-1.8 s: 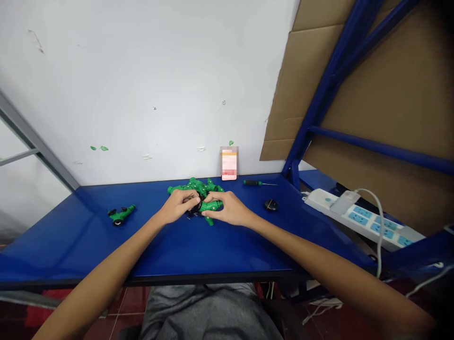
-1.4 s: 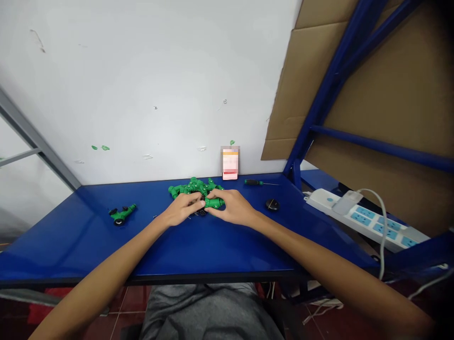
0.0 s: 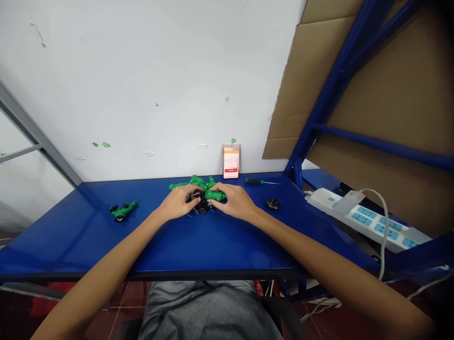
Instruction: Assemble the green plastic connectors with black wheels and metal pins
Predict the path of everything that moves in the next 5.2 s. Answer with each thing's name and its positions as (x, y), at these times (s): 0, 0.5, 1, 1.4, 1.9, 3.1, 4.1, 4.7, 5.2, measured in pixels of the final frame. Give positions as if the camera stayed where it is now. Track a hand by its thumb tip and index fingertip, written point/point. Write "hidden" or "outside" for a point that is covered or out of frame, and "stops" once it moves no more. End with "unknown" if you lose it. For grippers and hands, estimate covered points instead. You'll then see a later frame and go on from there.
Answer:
green plastic connector: (216, 195) (217, 194) (213, 198) (214, 194) (217, 188) (214, 207) stops
left hand: (200, 198)/(203, 193) (197, 194)/(199, 191) (208, 202)/(208, 189) (208, 200)/(205, 189) (194, 184)/(198, 188) (205, 194)/(207, 181) (206, 195)/(208, 202) (206, 191)/(204, 199) (205, 195)/(207, 202)
right hand: (211, 200)/(211, 192) (212, 198)/(212, 190) (210, 203)/(207, 193) (210, 200)/(209, 194) (213, 193)/(212, 181) (214, 188)/(204, 188) (215, 185)/(207, 188) stops

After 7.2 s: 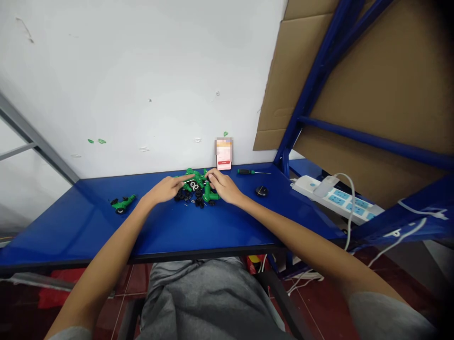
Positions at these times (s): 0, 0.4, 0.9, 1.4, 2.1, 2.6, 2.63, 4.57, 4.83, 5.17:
green plastic connector: (209, 195) (209, 195) (208, 195) (212, 185) (221, 178) (213, 184) (213, 184) (205, 179) (206, 180) (208, 178)
left hand: (183, 183)/(193, 179) (198, 187)/(198, 178) (195, 192)/(192, 190) (189, 176)/(194, 175) (201, 186)/(205, 185) (205, 190)/(208, 191) (205, 190)/(207, 191) (194, 175)/(194, 188) (202, 183)/(201, 182) (203, 184)/(199, 183)
right hand: (209, 176)/(206, 179) (202, 182)/(203, 181) (210, 197)/(210, 193) (210, 189)/(209, 185) (217, 161)/(219, 174) (208, 169)/(212, 180) (207, 169)/(212, 181) (203, 181)/(207, 178) (202, 183)/(209, 182) (203, 182)/(211, 181)

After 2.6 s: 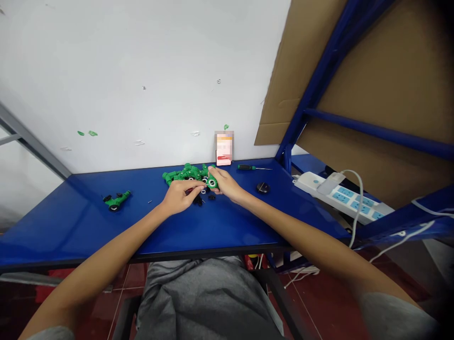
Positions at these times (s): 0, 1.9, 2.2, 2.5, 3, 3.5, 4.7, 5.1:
green plastic connector: (212, 181) (203, 175) (204, 177) (207, 175) stops
left hand: (203, 187)/(205, 188) (191, 171)/(191, 185) (200, 180)/(199, 178) (202, 180)/(197, 179) (202, 188)/(198, 169) (198, 177)/(198, 173) (201, 188)/(198, 169) (202, 187)/(194, 170)
right hand: (206, 165)/(210, 177) (201, 178)/(206, 174) (200, 179)/(208, 178) (202, 179)/(210, 177) stops

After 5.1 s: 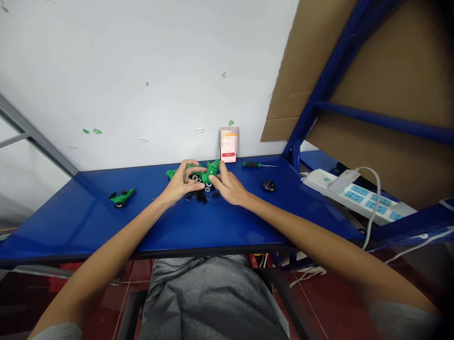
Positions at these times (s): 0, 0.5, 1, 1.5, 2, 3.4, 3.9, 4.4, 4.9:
green plastic connector: (211, 171) (203, 169) (192, 176) (188, 173) (197, 197) stops
green connector with black wheels: (121, 197) (121, 197) (121, 197) (121, 197) (121, 197) (140, 193) (210, 166) (210, 167) (219, 168)
left hand: (206, 185)/(199, 168) (198, 174)/(194, 168) (193, 174)/(197, 172) (192, 173)/(188, 166) (170, 162)/(169, 166) (150, 195)/(144, 192) (214, 169)/(212, 168) (206, 168)/(206, 166) (206, 172)/(206, 169)
right hand: (208, 176)/(213, 173) (210, 180)/(208, 165) (200, 198)/(200, 161) (213, 175)/(210, 167) (210, 181)/(206, 180) (192, 210)/(184, 182) (209, 164)/(207, 169) (213, 164)/(210, 164) (222, 159)/(210, 167)

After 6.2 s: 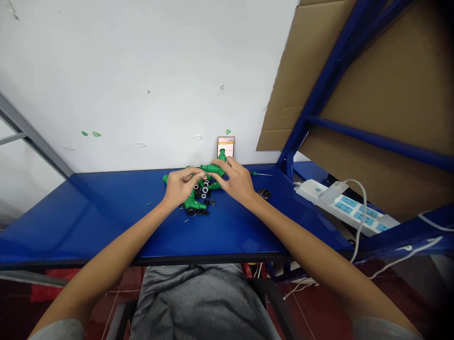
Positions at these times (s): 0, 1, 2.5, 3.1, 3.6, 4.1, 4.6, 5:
green connector with black wheels: (216, 167) (211, 174) (217, 169) (216, 170) (214, 174) (219, 185) (214, 169) (220, 177)
thin metal pin: hidden hidden hidden hidden hidden hidden (173, 167) (179, 177)
left hand: (203, 173)/(203, 177) (203, 174)/(203, 169) (204, 174)/(203, 170) (206, 177)/(202, 173) (206, 183)/(203, 178) (212, 190)/(210, 187) (201, 167)/(197, 169) (204, 175)/(200, 170)
right hand: (211, 174)/(210, 165) (205, 179)/(204, 171) (213, 168)/(215, 174) (213, 164)/(220, 180) (209, 166)/(217, 180) (210, 174)/(220, 192) (210, 172)/(211, 176) (217, 164)/(215, 182)

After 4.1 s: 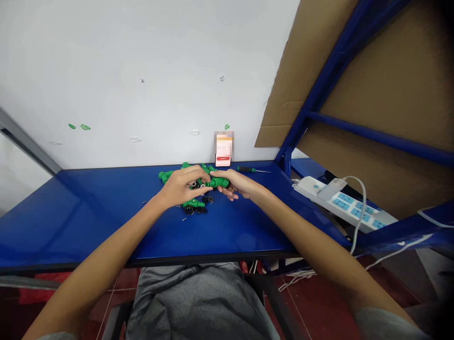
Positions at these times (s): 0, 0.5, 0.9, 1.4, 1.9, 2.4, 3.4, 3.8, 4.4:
green connector with black wheels: (218, 182) (214, 166) (220, 174) (220, 175) (221, 166) (212, 172) (208, 178) (209, 177) (210, 173)
thin metal pin: hidden (170, 163) (177, 174) (186, 186) hidden hidden (172, 179) (170, 177) (167, 172)
left hand: (211, 188)/(209, 184) (200, 163)/(195, 165) (203, 172)/(199, 167) (199, 173)/(200, 169) (188, 181)/(197, 181) (201, 181)/(200, 175) (196, 180)/(194, 178) (195, 179)/(195, 175) (187, 175)/(186, 175)
right hand: (209, 170)/(219, 189) (210, 169)/(210, 173) (217, 160)/(214, 179) (215, 163)/(216, 181) (222, 155)/(212, 168) (209, 171)/(207, 174) (210, 183)/(206, 177) (210, 184)/(207, 177) (207, 173)/(208, 176)

